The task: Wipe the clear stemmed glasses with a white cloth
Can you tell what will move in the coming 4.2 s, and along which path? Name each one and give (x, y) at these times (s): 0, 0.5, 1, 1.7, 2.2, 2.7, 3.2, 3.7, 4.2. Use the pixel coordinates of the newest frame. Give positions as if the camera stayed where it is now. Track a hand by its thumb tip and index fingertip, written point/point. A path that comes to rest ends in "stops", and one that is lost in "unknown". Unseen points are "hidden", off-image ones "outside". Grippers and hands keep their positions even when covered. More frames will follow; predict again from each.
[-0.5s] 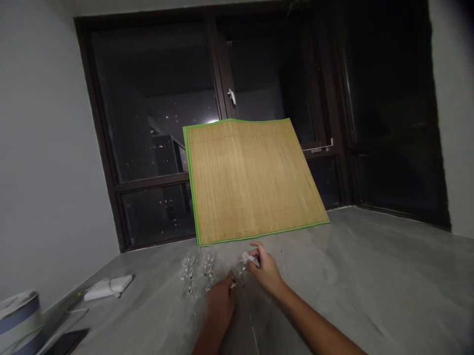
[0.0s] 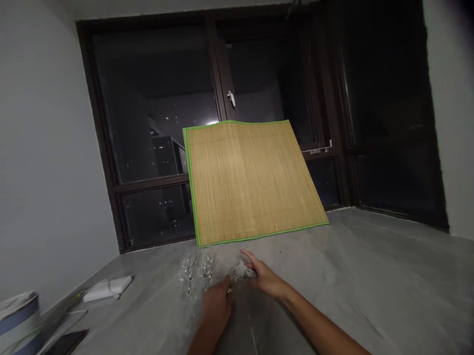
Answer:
white wiping cloth: (244, 269) (241, 276) (244, 271) (246, 278) (251, 259) (243, 274) (250, 251) (252, 256) (249, 265)
left hand: (228, 293)/(229, 277) (231, 292)/(237, 280) (232, 290)/(236, 282) (227, 292)/(233, 285) (228, 284)/(234, 282) (229, 285)/(224, 265) (229, 286)/(232, 270) stops
right hand: (249, 284)/(239, 251) (245, 282)/(236, 254) (252, 261)/(246, 246) (253, 276)/(243, 250) (257, 260)/(256, 239) (243, 268)/(248, 252) (255, 258)/(254, 239) (254, 257)/(254, 241) (251, 273)/(245, 256)

